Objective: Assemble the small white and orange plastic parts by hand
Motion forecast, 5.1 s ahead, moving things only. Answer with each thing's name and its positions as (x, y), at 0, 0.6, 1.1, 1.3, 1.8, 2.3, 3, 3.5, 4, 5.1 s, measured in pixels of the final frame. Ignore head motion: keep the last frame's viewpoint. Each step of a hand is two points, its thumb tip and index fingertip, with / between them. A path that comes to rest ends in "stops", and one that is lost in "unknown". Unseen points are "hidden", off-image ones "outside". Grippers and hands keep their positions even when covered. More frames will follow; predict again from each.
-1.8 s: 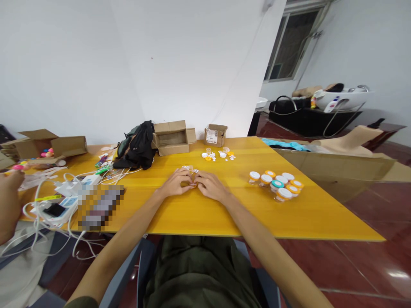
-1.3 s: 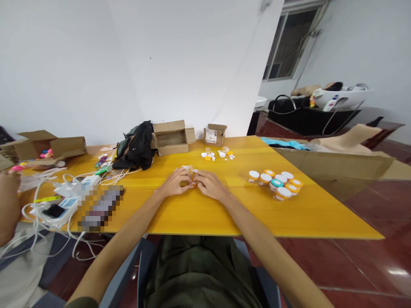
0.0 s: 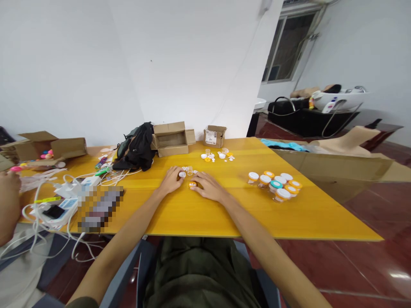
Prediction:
round white plastic cap: (182, 175) (190, 178) (192, 183) stops
left hand: (182, 177)/(185, 175) (191, 181)/(193, 174) (195, 187)/(195, 185) (195, 187)/(195, 185) (195, 187)/(194, 184) (194, 187)/(194, 185) stops
right hand: (190, 188)/(188, 184) (188, 194)/(189, 179) (192, 179)/(194, 178) (192, 180)/(193, 180) (192, 184)/(189, 181) (192, 184)/(190, 183) (193, 184)/(189, 183) (193, 184)/(192, 185) (192, 184)/(194, 186) (193, 178)/(195, 186)

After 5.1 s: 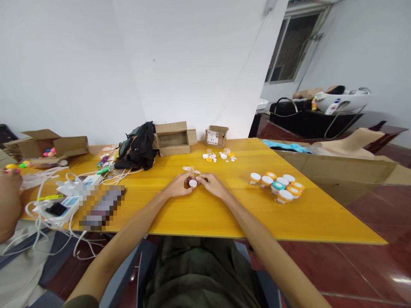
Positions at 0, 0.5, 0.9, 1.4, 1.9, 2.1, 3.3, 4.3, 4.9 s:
left hand: (193, 188)/(194, 183) (199, 182)/(194, 176) (199, 182)/(193, 175) (199, 184)/(195, 176) (198, 184)/(195, 176) (198, 186)/(196, 178) (198, 187)/(196, 177) (198, 185)/(197, 178) (187, 177)/(188, 172)
right hand: (195, 178)/(197, 186) (194, 176)/(192, 179) (194, 177)/(192, 179) (193, 175)/(192, 180) (193, 175)/(196, 183) (195, 177)/(195, 179) (196, 182)/(189, 179) (191, 180)/(192, 181) (200, 178)/(194, 175)

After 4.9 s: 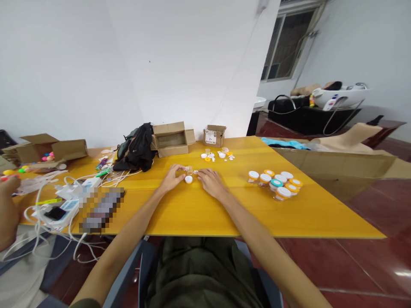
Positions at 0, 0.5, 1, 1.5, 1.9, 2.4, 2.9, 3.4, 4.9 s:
small white plastic peg: (184, 168) (183, 171) (184, 172) (191, 172) (191, 173) (191, 173) (192, 174) (193, 173) hidden
left hand: (186, 177)/(187, 172) (182, 174)/(186, 175) (183, 171)/(184, 171) (192, 176)/(191, 172) stops
right hand: (199, 178)/(193, 175) (202, 177)/(197, 179) (202, 176)/(197, 177) (194, 174)/(190, 175) stops

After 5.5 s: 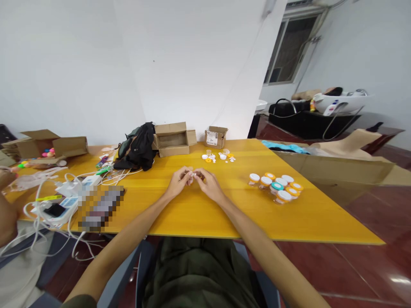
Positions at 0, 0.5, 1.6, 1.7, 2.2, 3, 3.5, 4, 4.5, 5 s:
tiny white plastic pin: hidden hidden (184, 173) (185, 171) (191, 173) (191, 174) (193, 174) (192, 174) (192, 174) hidden

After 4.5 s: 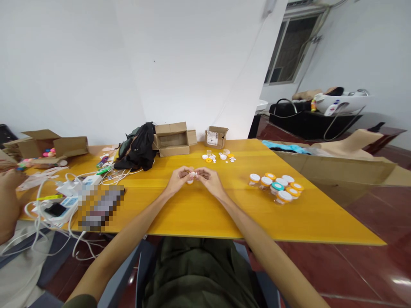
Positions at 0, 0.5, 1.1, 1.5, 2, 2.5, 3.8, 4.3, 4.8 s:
left hand: (196, 175)/(192, 175) (193, 173)/(192, 171) (196, 188)/(194, 183) stops
right hand: (193, 176)/(193, 174) (192, 178)/(191, 174) (193, 177)/(190, 175) (193, 181)/(187, 180) (193, 180)/(188, 181) stops

